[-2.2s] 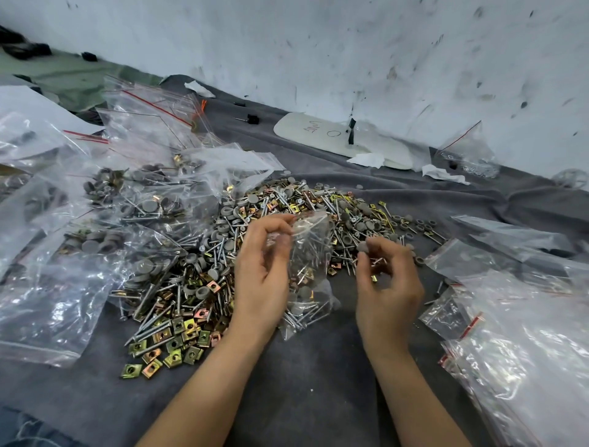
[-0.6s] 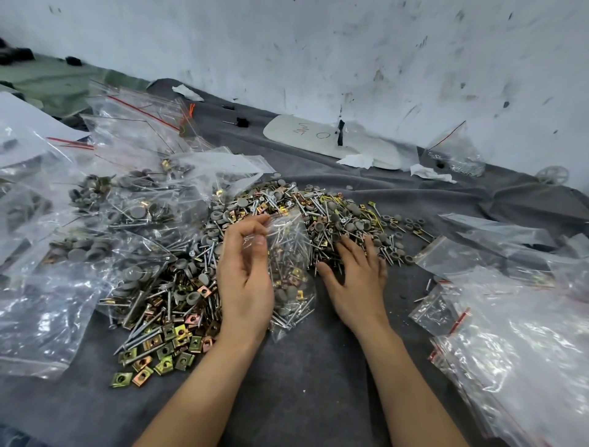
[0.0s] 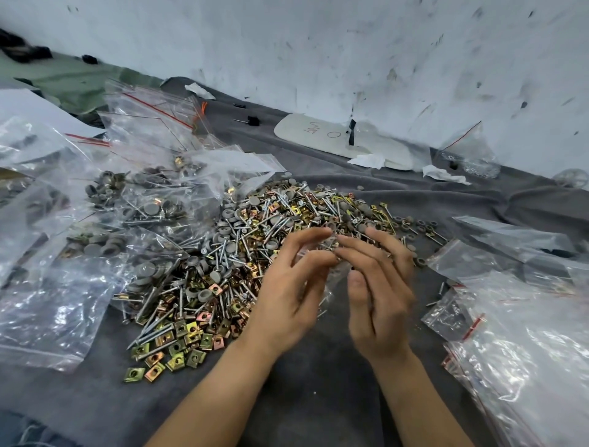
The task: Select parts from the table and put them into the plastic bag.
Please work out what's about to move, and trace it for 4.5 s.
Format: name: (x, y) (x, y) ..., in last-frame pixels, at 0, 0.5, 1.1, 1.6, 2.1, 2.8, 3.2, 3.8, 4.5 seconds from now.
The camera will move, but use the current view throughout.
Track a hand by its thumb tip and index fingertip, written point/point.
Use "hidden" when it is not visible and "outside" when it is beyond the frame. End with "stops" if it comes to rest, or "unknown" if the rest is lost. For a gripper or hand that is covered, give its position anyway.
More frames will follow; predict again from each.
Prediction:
clear zip bag of nails, caps and clips: (329, 275) (288, 264) (334, 274) (330, 263) (318, 269) (327, 264) (335, 263) (313, 268) (332, 270)
left hand: (323, 260)/(337, 257) (251, 234)/(256, 228) (330, 268)/(336, 265) (325, 258)/(331, 254) (301, 245)/(308, 240) (320, 254)/(326, 251) (327, 262)/(334, 261) (297, 239)/(301, 237) (330, 268)/(338, 265)
right hand: (359, 261)/(339, 243) (362, 276)/(357, 271) (372, 256)/(368, 248) (375, 248)/(369, 242) (360, 272)/(363, 264) (373, 252)/(379, 249) (375, 245)/(364, 243) (330, 275)/(333, 267) (356, 257)/(362, 239)

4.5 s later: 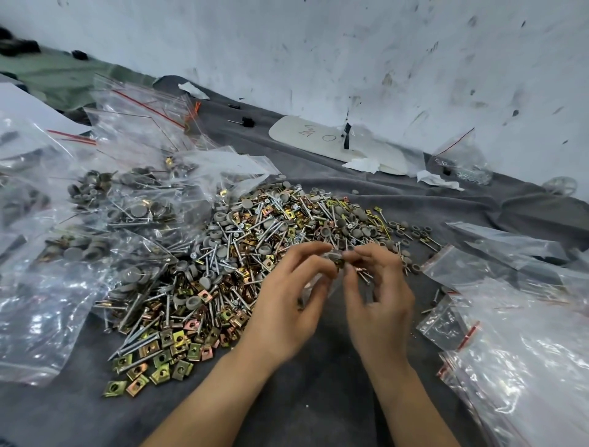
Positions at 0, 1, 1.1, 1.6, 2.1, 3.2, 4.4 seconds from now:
clear zip bag of nails, caps and clips: (327, 277) (300, 262) (300, 261) (285, 256) (288, 254) (319, 252) (307, 242)
left hand: (324, 275)/(333, 272) (282, 202)/(288, 198) (286, 197)/(290, 194) (274, 215)/(270, 206) (276, 211)/(276, 206) (301, 218)/(311, 219) (282, 207)/(295, 203)
right hand: (352, 263)/(358, 246) (306, 312)/(298, 280) (304, 316)/(296, 279) (288, 314)/(283, 294) (339, 285)/(335, 273) (331, 203)/(339, 198) (240, 394)/(284, 370)

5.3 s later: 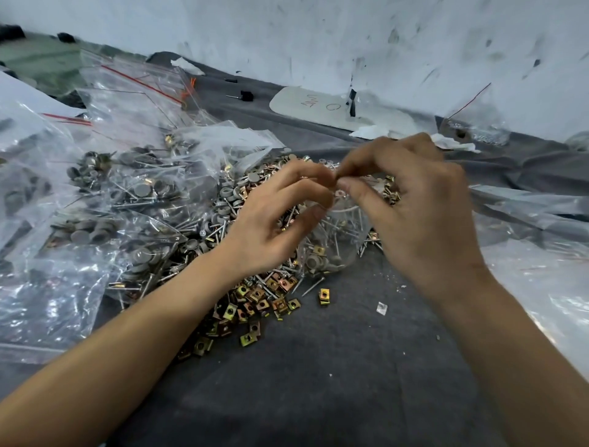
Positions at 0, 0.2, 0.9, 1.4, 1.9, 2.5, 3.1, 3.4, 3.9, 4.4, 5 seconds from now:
clear zip bag of nails, caps and clips: (331, 235) (332, 225) (317, 209) (347, 172) (336, 173) (343, 181) (354, 176) (350, 175) (358, 169) (356, 178) (351, 184)
left hand: (320, 199)/(324, 198) (314, 193)/(321, 194) (293, 174)/(300, 167) (334, 222)/(337, 205) (327, 220)/(335, 217) (310, 201)/(329, 205) (314, 232)/(335, 196) (315, 229)/(335, 202) (321, 233)/(334, 189) (326, 237)/(341, 203) (321, 228)/(335, 188)
right hand: (336, 180)/(335, 167) (348, 171)/(346, 163) (322, 250)/(340, 233) (340, 211)/(352, 195) (337, 209)/(334, 212) (353, 205)/(346, 211) (360, 203)/(353, 203) (338, 237)/(344, 195) (332, 235)/(340, 200) (332, 251)/(331, 222) (341, 219)/(346, 219)

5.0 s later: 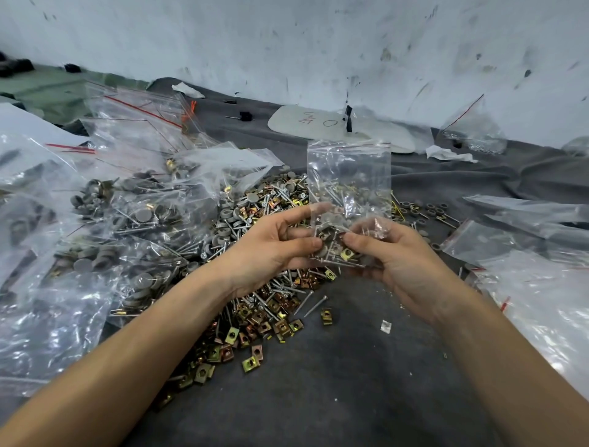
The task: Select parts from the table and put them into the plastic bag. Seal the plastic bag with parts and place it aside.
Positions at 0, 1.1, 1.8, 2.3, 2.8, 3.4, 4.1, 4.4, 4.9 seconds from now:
clear zip bag of nails, caps and clips: (348, 203) (350, 208) (318, 255) (293, 236) (288, 234) (325, 249) (327, 252) (312, 250) (326, 254)
left hand: (320, 248)/(332, 207) (311, 235)/(330, 210) (287, 198)/(294, 191) (251, 173)/(261, 194) (250, 167)/(257, 192) (298, 202)/(314, 204) (295, 199)/(310, 202) (286, 196)/(298, 195) (305, 207)/(316, 206)
right hand: (339, 238)/(344, 238) (356, 217)/(342, 229) (343, 238)/(318, 262) (305, 323)/(309, 314) (287, 321)/(290, 316) (349, 180)/(347, 168) (373, 176)/(364, 177) (328, 276)/(327, 270) (380, 189)/(380, 181)

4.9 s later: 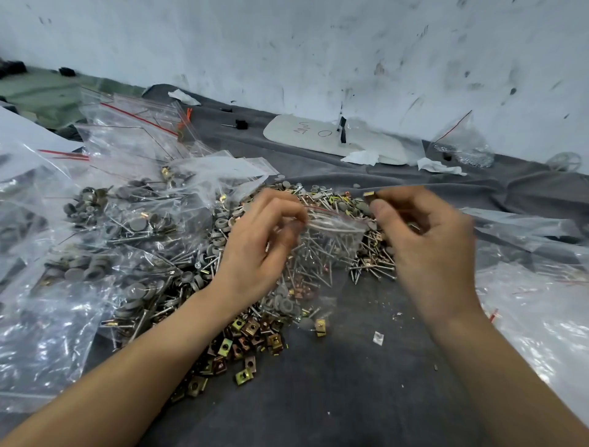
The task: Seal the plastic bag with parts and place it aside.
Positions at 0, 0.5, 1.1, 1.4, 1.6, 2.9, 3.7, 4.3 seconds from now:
clear zip bag of nails, caps and clips: (318, 263) (309, 267) (310, 267) (308, 264) (306, 264) (309, 268) (312, 277) (313, 277)
square brass clip nut: (370, 195) (335, 220) hidden hidden hidden hidden hidden hidden
left hand: (297, 216)/(308, 215) (308, 221)/(316, 215) (299, 216)/(303, 216) (302, 216)/(307, 216) (310, 217)/(309, 214) (306, 216)/(306, 220) (317, 232)/(316, 237) (314, 229)/(319, 227)
right hand: (370, 200)/(370, 192) (336, 217)/(332, 215) (334, 239)/(339, 208) (326, 236)/(334, 235) (326, 232)/(332, 236) (323, 228)/(329, 227) (315, 237)/(317, 233) (314, 237)/(319, 233)

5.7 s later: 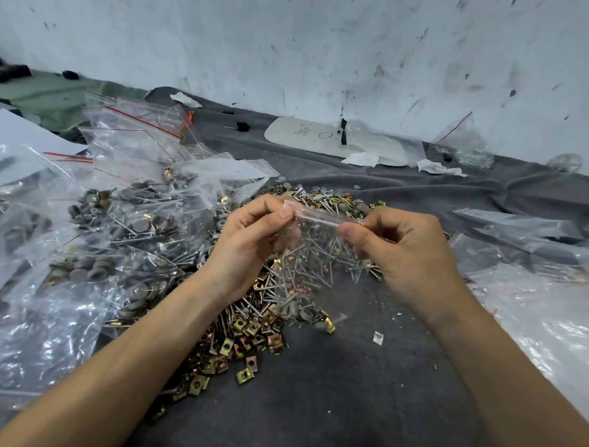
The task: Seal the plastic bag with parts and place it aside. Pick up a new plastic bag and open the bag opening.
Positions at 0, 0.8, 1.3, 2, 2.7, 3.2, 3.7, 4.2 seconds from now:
clear zip bag of nails, caps and clips: (318, 267) (316, 270) (319, 280) (328, 196) hidden hidden hidden hidden
empty clear zip bag with red strip: (471, 254) (471, 254) (471, 254) (471, 254) (470, 251) (419, 210) (400, 293) (403, 326)
left hand: (298, 212)/(290, 227) (309, 219)/(316, 222) (323, 227)/(337, 230) (327, 179)/(346, 191) (375, 270)/(385, 191) (387, 255)/(383, 211) (355, 229)/(382, 253) (377, 282)/(375, 276)
right hand: (335, 225)/(346, 245) (335, 239)/(335, 239) (333, 244)/(329, 242) (330, 220)/(316, 208) (435, 271)/(441, 268) (438, 233)/(431, 223) (419, 246)/(426, 275) (389, 276)/(376, 249)

